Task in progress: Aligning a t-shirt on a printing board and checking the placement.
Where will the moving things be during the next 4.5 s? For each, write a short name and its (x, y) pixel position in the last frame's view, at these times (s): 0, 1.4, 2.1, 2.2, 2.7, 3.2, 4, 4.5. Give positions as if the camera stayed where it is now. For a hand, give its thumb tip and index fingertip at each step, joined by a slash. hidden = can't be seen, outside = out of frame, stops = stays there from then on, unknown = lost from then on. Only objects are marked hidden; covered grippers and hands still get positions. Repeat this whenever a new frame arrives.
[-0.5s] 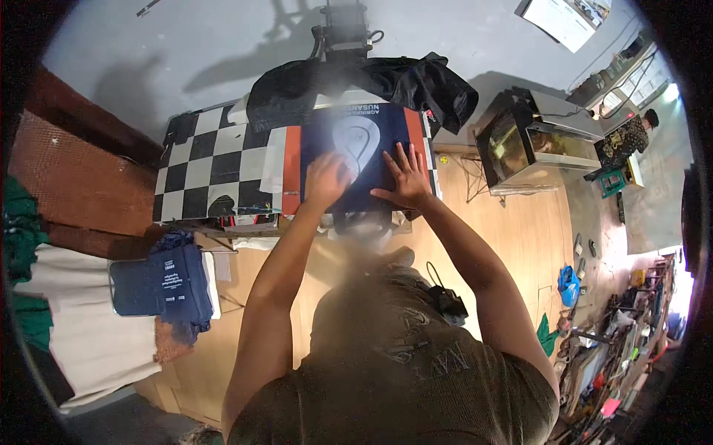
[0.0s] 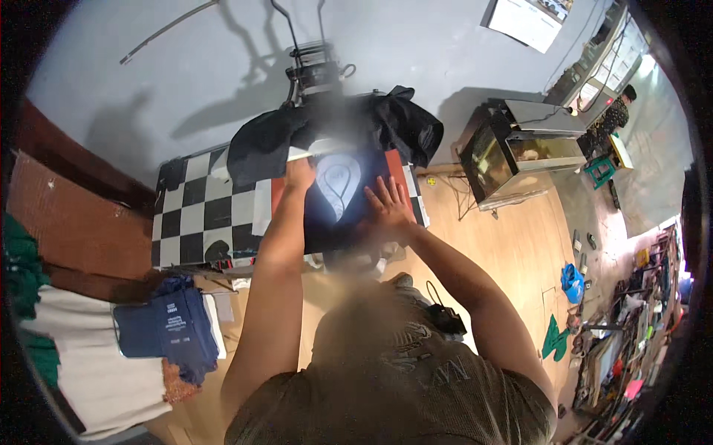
left hand: (311, 163)/(308, 152) (307, 240)/(304, 225) (298, 256)/(296, 240) (299, 256)/(295, 239) (302, 253)/(296, 238) (304, 252)/(295, 238) (305, 255)/(296, 238) (314, 241)/(311, 230)
right hand: (358, 229)/(369, 187) (359, 230)/(369, 185) (365, 223)/(369, 183) (366, 222)/(369, 183) (374, 218)/(389, 185) (374, 218)/(389, 188) stops

